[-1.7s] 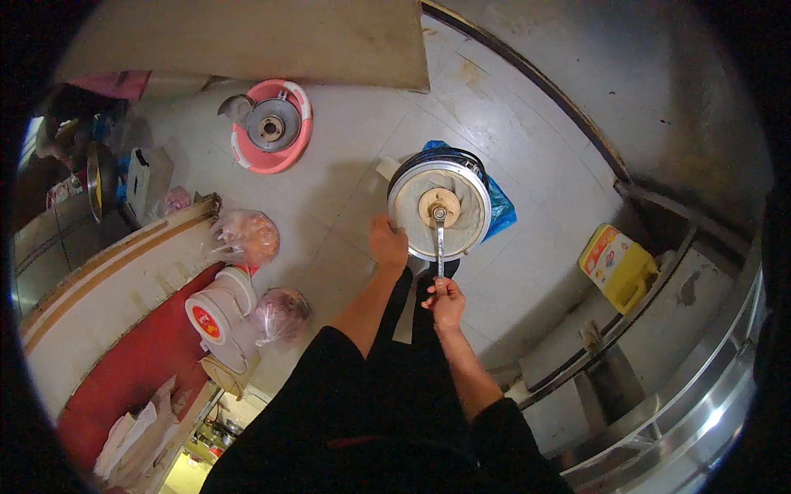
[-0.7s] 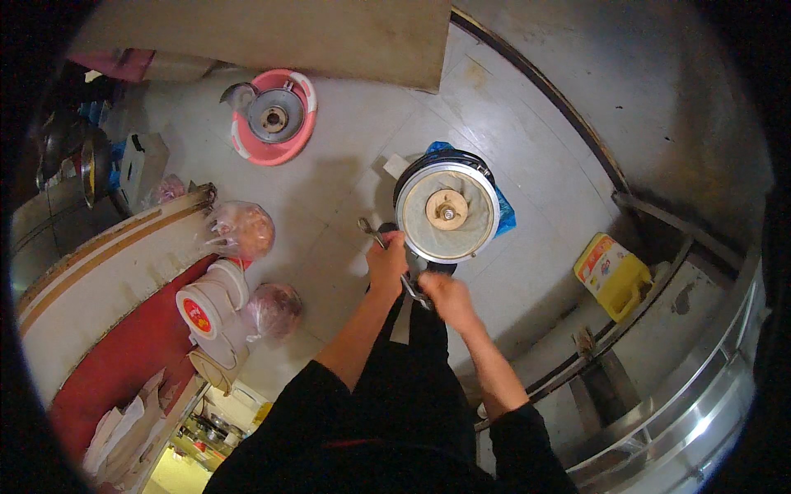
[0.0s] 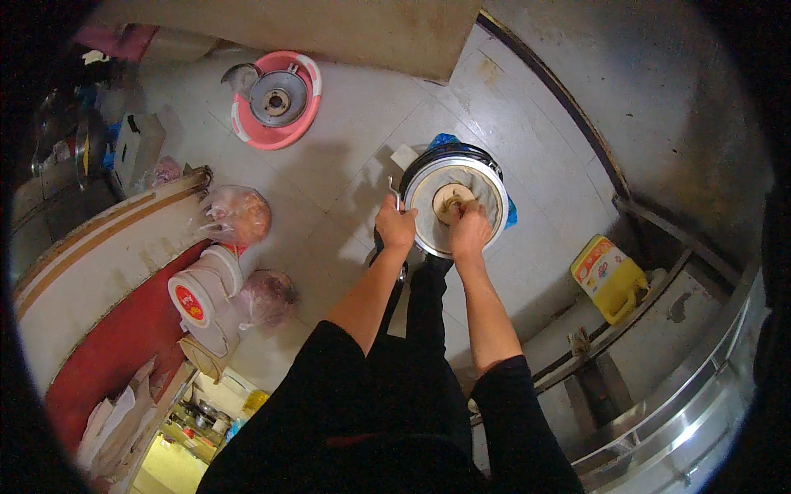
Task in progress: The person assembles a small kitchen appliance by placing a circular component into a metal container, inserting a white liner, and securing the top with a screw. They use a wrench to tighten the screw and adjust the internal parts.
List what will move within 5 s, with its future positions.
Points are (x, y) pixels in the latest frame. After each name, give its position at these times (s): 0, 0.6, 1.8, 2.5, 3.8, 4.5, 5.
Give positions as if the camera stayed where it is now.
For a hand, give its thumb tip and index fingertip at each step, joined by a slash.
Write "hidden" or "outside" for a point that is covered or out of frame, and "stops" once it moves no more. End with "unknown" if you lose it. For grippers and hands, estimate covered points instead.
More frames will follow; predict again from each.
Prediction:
metal ring wrench: (398, 227) (397, 228) (399, 226) (400, 227) (413, 252) (416, 265) (427, 261)
round flanged washer: (452, 206) (452, 206) (452, 206) (458, 209) (436, 237) (428, 242) (432, 232)
small metal nut: (455, 209) (455, 209) (456, 210) (460, 212) (446, 252) hidden hidden
left hand: (416, 212)/(399, 208) (413, 212)/(399, 208) (414, 213)/(399, 208) (415, 213)/(400, 209) (440, 241)/(443, 234) (423, 245)/(435, 242) (424, 238)/(434, 228)
right hand: (452, 213)/(463, 201) (454, 213)/(461, 198) (453, 213)/(462, 208) (459, 209)/(463, 206) (440, 253)/(451, 229) (435, 269)/(442, 261) (467, 252)/(469, 243)

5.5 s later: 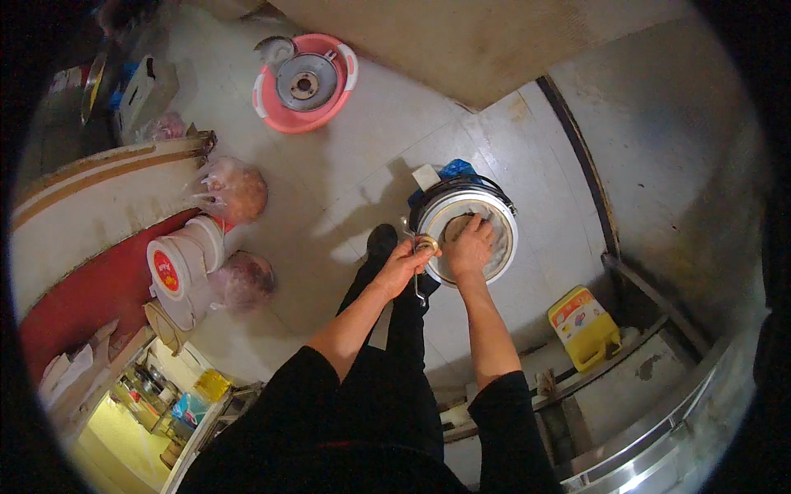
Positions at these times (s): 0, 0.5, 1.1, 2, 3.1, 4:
metal ring wrench: (414, 263) (414, 259) (411, 276) (422, 292) (386, 311) (405, 309)
beige plastic disc: (465, 231) (464, 232) (470, 297) (458, 306) (414, 317) (439, 317)
round flanged washer: (425, 245) (427, 243) (423, 263) (443, 294) (404, 302) (429, 304)
left hand: (430, 251)/(433, 246) (435, 248)/(436, 243) (423, 265)/(431, 260) (440, 307)/(450, 292) (394, 304)/(404, 295) (427, 301)/(433, 303)
right hand: (448, 244)/(479, 217) (446, 248)/(483, 219) (495, 306)/(470, 284) (483, 304)/(449, 294) (509, 248)/(515, 251) (454, 318)/(450, 307)

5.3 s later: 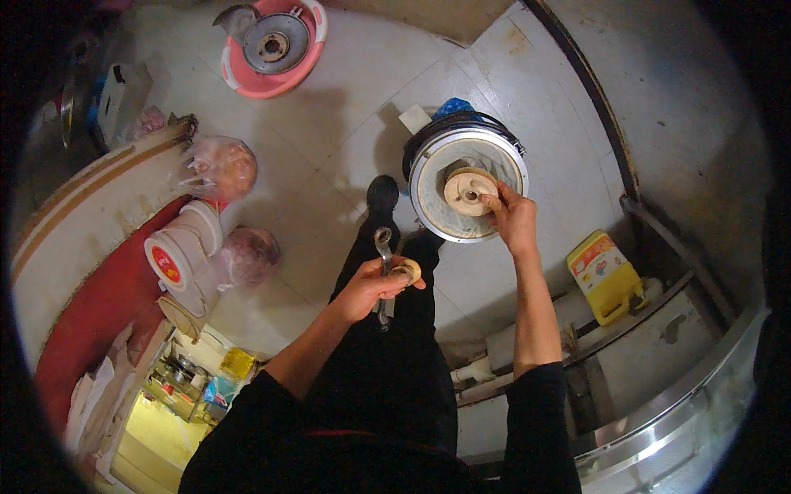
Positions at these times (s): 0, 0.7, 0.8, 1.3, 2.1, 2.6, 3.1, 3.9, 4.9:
metal ring wrench: (386, 279) (395, 251) (400, 224) (407, 193) (408, 181) (411, 171) (322, 279) (351, 297) (377, 279)
beige plastic disc: (471, 191) (467, 182) stops
round flanged washer: (408, 270) (421, 239) (420, 212) (427, 174) (429, 168) (432, 163) (324, 262) (362, 274) (404, 267)
left hand: (404, 278)/(415, 268) (415, 243)/(425, 237) (418, 216)/(427, 210) (434, 181)/(432, 171) (437, 182)/(432, 169) (435, 168)/(435, 163) (323, 254)/(337, 252) (352, 271)/(369, 275) (405, 272)/(409, 260)
right hand: (483, 198)/(493, 185) (488, 190)/(495, 179) (481, 196)/(494, 177) (446, 187)/(478, 163) (446, 178)/(481, 168) (442, 175)/(477, 168) (468, 238)/(465, 248) (421, 271)/(416, 272) (406, 286)/(414, 257)

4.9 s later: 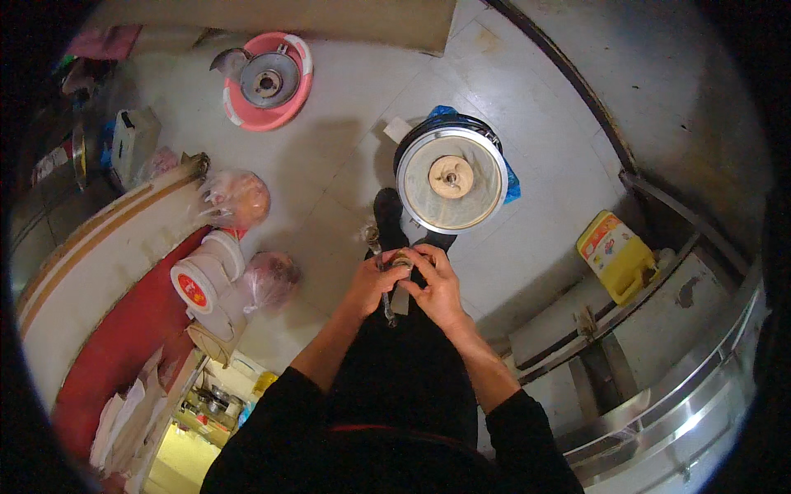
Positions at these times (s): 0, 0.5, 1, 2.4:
metal ring wrench: (381, 277) (408, 256) (424, 208) (410, 224)
round flanged washer: (402, 262) (435, 250) (454, 198) (450, 181)
left hand: (405, 267)/(408, 257) (433, 255)/(437, 245) (454, 200)/(452, 187) (409, 195)/(434, 200)
right hand: (408, 281)/(410, 252) (427, 257)/(437, 237) (452, 210)/(460, 189) (442, 230)/(446, 219)

